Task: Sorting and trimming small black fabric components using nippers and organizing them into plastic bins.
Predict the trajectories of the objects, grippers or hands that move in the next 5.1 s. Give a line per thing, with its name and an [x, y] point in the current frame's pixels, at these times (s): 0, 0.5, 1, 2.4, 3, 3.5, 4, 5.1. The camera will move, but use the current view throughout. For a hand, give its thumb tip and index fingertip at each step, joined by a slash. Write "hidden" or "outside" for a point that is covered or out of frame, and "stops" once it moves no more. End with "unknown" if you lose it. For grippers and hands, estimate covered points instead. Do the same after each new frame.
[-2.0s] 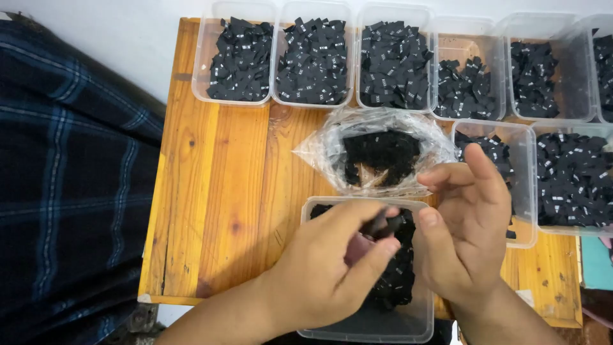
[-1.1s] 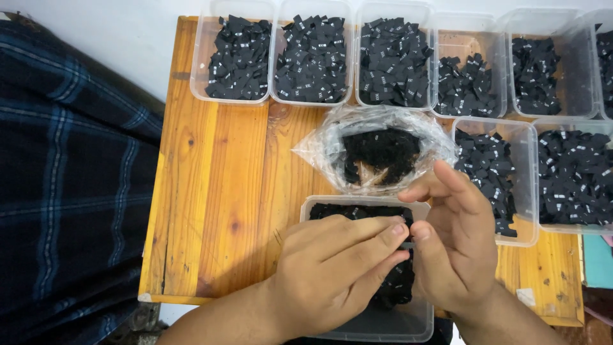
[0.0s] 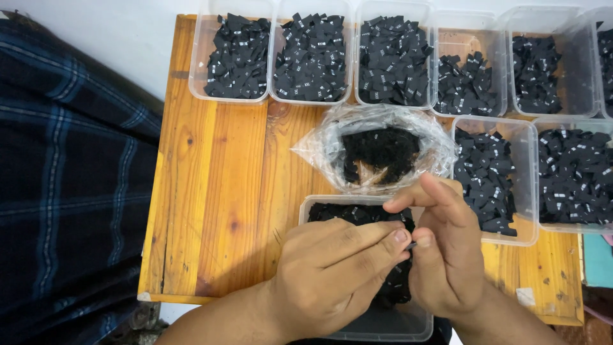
pink-handled thread nippers: [408, 246] hidden hidden [347, 230] [447, 172] [458, 177] [467, 177] [464, 183]
left hand: [400, 250]/[403, 240] [397, 253]/[400, 242] [397, 254]/[403, 244] [380, 230]/[382, 193] [363, 205]/[368, 198] [323, 225]/[322, 233] [328, 223]/[322, 233] [341, 224]/[335, 224]
right hand: [426, 232]/[427, 177] [428, 231]/[437, 170] [426, 230]/[439, 170] [403, 231]/[399, 182] [440, 172]/[407, 154] [434, 179]/[417, 166] stops

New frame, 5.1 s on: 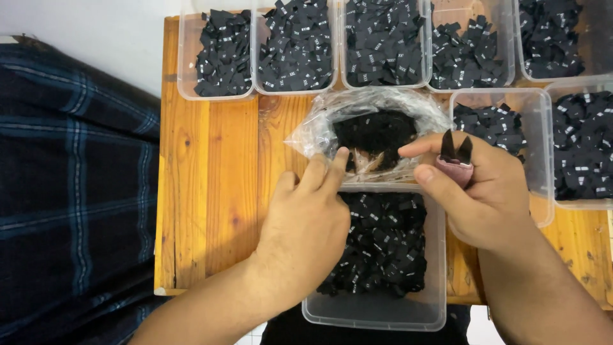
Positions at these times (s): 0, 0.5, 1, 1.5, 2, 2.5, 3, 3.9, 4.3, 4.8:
pink-handled thread nippers: [455, 165] [452, 166] [412, 212] [438, 187] [474, 155] [437, 179] [424, 226] [432, 215] [438, 185] [430, 149]
small black fabric label: hidden hidden hidden [387, 183] [412, 159] [383, 191] [369, 214] [366, 198] [366, 178] [369, 158]
left hand: [335, 216]/[331, 215] [333, 209]/[330, 225] [352, 224]/[336, 227] [360, 178]/[352, 178] [370, 144]/[348, 148] [353, 176]/[358, 174] [364, 207]/[379, 182] [357, 199]/[373, 170] [368, 180]/[367, 168] [356, 165]/[356, 149]
right hand: [422, 164]/[408, 153] [421, 167]/[406, 156] [374, 242]/[365, 209] [398, 187]/[398, 179] [424, 161]/[427, 160] [392, 190]/[396, 196] [378, 216]/[378, 213] [388, 226]/[392, 225] [390, 199]/[388, 171] [387, 155]/[387, 161]

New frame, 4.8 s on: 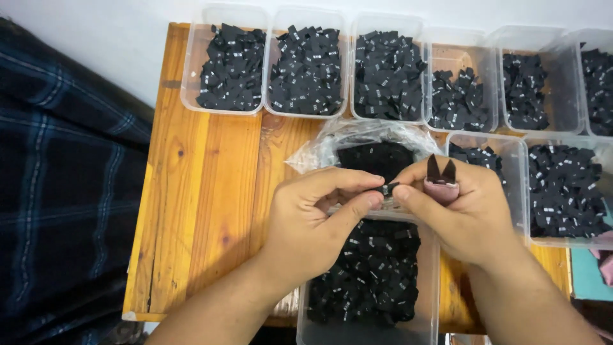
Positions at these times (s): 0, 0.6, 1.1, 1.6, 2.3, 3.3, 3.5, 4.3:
pink-handled thread nippers: [441, 186] [443, 194] [448, 191] [448, 194] [445, 196] [444, 197] [440, 200] [440, 210]
small black fabric label: [386, 190] [389, 191] [389, 189] [391, 192] [393, 193] [387, 191] [383, 196] [398, 205]
left hand: [379, 197]/[380, 182] [381, 199]/[382, 182] [369, 186]/[375, 164] [383, 197]/[384, 199] [386, 199]/[385, 203] [383, 200]/[386, 178] [388, 206]/[394, 188] [391, 209]/[394, 209]
right hand: [399, 187]/[399, 193] [399, 190]/[396, 190] [407, 185]/[406, 189] [410, 187]/[405, 197] [407, 190]/[405, 194] [407, 192]/[405, 194] [402, 195]/[400, 194] [398, 211]/[397, 195]

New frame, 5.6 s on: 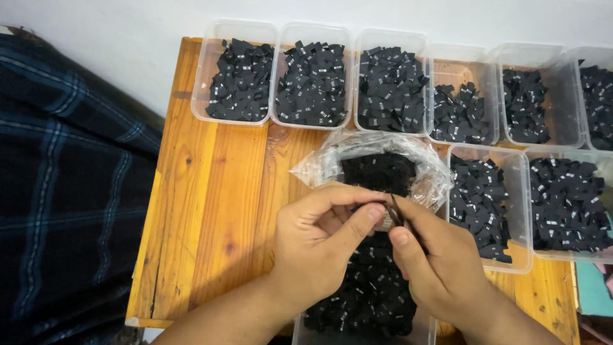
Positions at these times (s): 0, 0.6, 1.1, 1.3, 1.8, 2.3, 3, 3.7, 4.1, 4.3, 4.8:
pink-handled thread nippers: [400, 219] [400, 220] [398, 222] [398, 221] [398, 221] [399, 216] [395, 213] stops
left hand: [379, 211]/[382, 197] [377, 212]/[380, 203] [376, 214]/[374, 206] [376, 214]/[375, 211] [377, 215]/[380, 215] [379, 213]/[380, 202] [369, 206]/[372, 200] [374, 209]/[379, 205] stops
right hand: [398, 229]/[379, 197] [399, 232]/[382, 197] [396, 234]/[382, 198] [397, 233]/[383, 197] [400, 235]/[383, 200] [403, 229]/[381, 200] [404, 223]/[379, 211] [402, 228]/[383, 210] [401, 224]/[380, 213] [401, 223]/[380, 214] [397, 220]/[379, 218]

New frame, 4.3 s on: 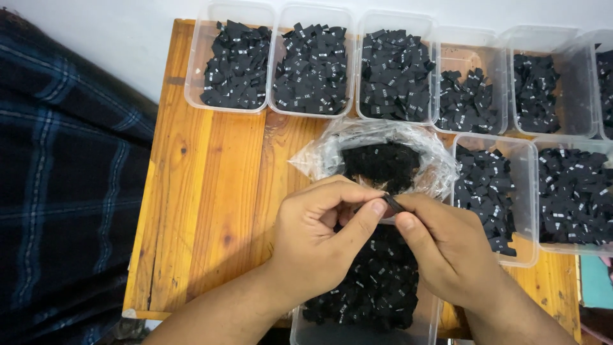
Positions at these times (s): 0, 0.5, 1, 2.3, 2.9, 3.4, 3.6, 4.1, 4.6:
pink-handled thread nippers: [396, 206] [393, 204] [394, 203] [397, 203] [417, 207] [408, 203] [405, 203] [400, 207] [399, 211]
small black fabric label: [384, 197] [381, 195] [382, 197] [382, 194] [377, 186] [374, 183] [377, 190] [378, 194] [379, 198]
left hand: [380, 203]/[387, 200] [378, 201]/[383, 203] [379, 198]/[382, 205] [382, 199]/[387, 197] [372, 191]/[378, 184] [371, 193]/[379, 178] [374, 196]/[379, 189] [376, 202]/[380, 200] [377, 204]/[380, 204]
right hand: [404, 217]/[382, 207] [400, 214]/[381, 212] [403, 212]/[384, 217] [405, 213]/[392, 219] [406, 222]/[401, 194] [419, 217]/[399, 207] [414, 218]/[400, 207] [410, 222]/[396, 214] [408, 224]/[396, 220]

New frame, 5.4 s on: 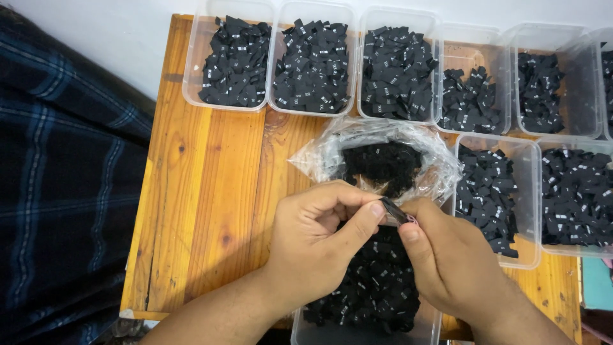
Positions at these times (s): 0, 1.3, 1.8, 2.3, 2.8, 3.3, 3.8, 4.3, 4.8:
pink-handled thread nippers: [398, 213] [400, 210] [401, 213] [400, 214] [407, 210] [424, 197] [426, 198] [432, 204] [448, 205]
small black fabric label: [381, 200] [381, 200] [383, 204] [383, 205] [385, 202] [361, 194] [362, 197] [359, 195] hidden
left hand: [379, 208]/[383, 207] [379, 207]/[384, 208] [381, 210]/[387, 214] [383, 211]/[385, 218] [382, 208]/[387, 207] [369, 198]/[367, 179] [364, 200]/[364, 193] [368, 203]/[376, 194] [373, 210]/[385, 194]
right hand: [408, 228]/[394, 220] [410, 226]/[396, 222] [411, 226]/[399, 225] [411, 228]/[404, 232] [419, 224]/[406, 225] [417, 210]/[423, 176] [424, 212]/[422, 155] [406, 220]/[419, 167] [418, 200]/[418, 192]

